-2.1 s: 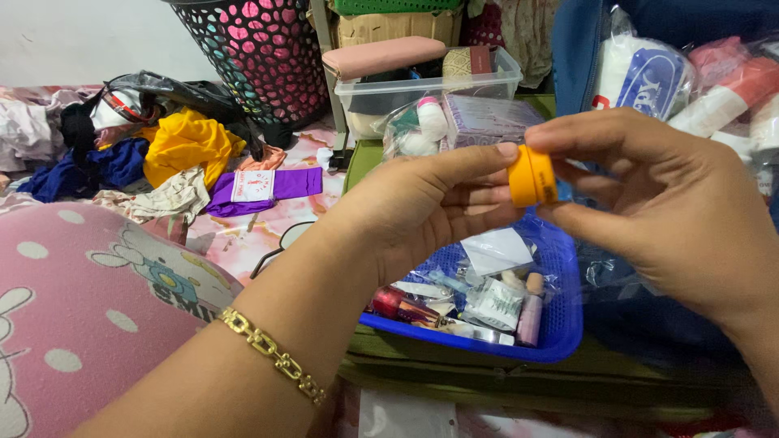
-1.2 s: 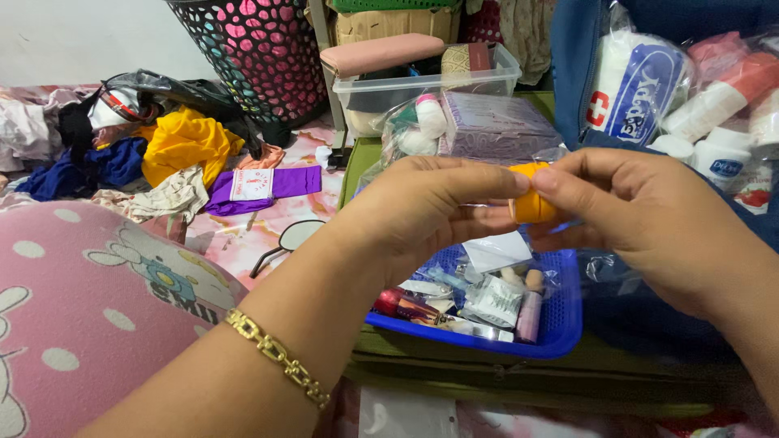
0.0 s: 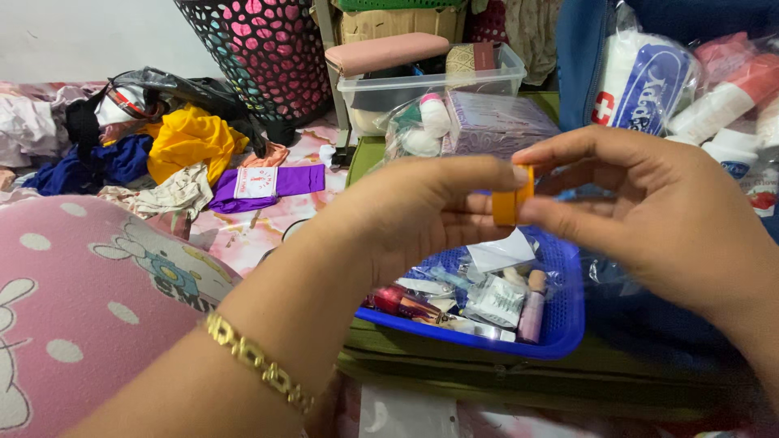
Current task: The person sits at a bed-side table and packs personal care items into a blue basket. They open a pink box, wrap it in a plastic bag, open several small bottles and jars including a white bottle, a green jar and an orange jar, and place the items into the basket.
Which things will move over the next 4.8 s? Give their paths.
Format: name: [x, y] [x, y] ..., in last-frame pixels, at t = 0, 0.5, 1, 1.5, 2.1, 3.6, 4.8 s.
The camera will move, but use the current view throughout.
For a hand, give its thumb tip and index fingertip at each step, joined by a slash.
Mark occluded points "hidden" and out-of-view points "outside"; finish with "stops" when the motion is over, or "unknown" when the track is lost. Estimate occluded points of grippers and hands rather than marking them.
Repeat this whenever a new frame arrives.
left hand: [514, 170]/[521, 189] [509, 177]/[518, 188] [511, 164]/[518, 176] [510, 172]/[509, 188] [514, 166]/[521, 179] [506, 178]/[507, 191] [529, 224]/[518, 177]
right hand: [533, 214]/[522, 163] [526, 229]/[517, 160] [531, 229]/[530, 144] [529, 224]/[522, 158] [529, 210]/[523, 141] [527, 227]/[518, 162] [563, 162]/[516, 187]

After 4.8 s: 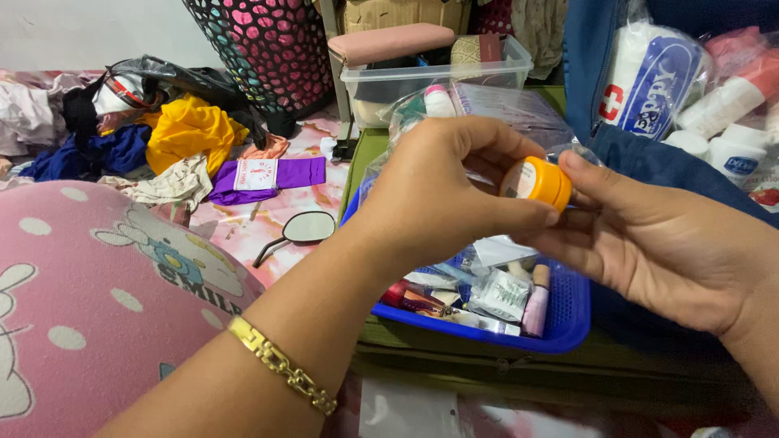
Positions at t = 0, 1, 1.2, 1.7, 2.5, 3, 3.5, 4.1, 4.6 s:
small orange jar: [538, 185] [540, 177] [536, 174] [536, 186] [534, 165] [527, 177] [528, 174] [523, 177] [523, 180]
left hand: [542, 214]/[530, 167] [549, 208]/[539, 160] [540, 201]/[535, 166] [543, 215]/[531, 164] [536, 166]/[528, 161] [522, 149]/[531, 166] [526, 143]/[524, 173] [517, 144]/[524, 171] [520, 149]/[517, 180]
right hand: [576, 153]/[526, 179] [588, 147]/[534, 172] [569, 171]/[536, 179] [587, 146]/[542, 178] [558, 200]/[540, 146] [551, 217]/[542, 146] [546, 224]/[539, 137] [535, 206]/[527, 148] [534, 201]/[525, 158]

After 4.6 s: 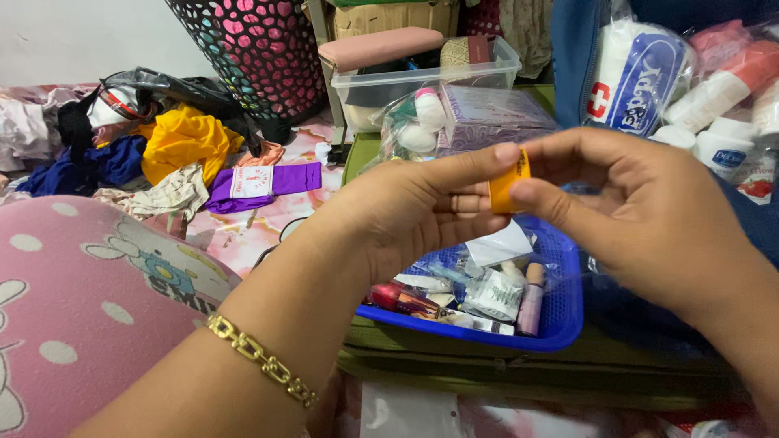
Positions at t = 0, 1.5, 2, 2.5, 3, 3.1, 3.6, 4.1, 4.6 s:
small orange jar: [509, 181] [511, 183] [499, 202] [523, 199] [530, 192] [534, 192] [541, 195] [518, 210] [471, 182]
left hand: [503, 152]/[503, 181] [505, 145]/[510, 190] [495, 175]/[504, 205] [514, 149]/[515, 218] [519, 141]/[526, 221] [525, 141]/[514, 219] [534, 181]/[495, 222] [454, 201]/[449, 138] [443, 164]/[431, 162]
right hand: [520, 202]/[511, 160] [519, 215]/[514, 156] [501, 230]/[501, 192] [533, 170]/[530, 192] [552, 159]/[532, 195] [557, 152]/[527, 193] [552, 151]/[520, 197] [525, 183]/[504, 207] [480, 178]/[465, 179]

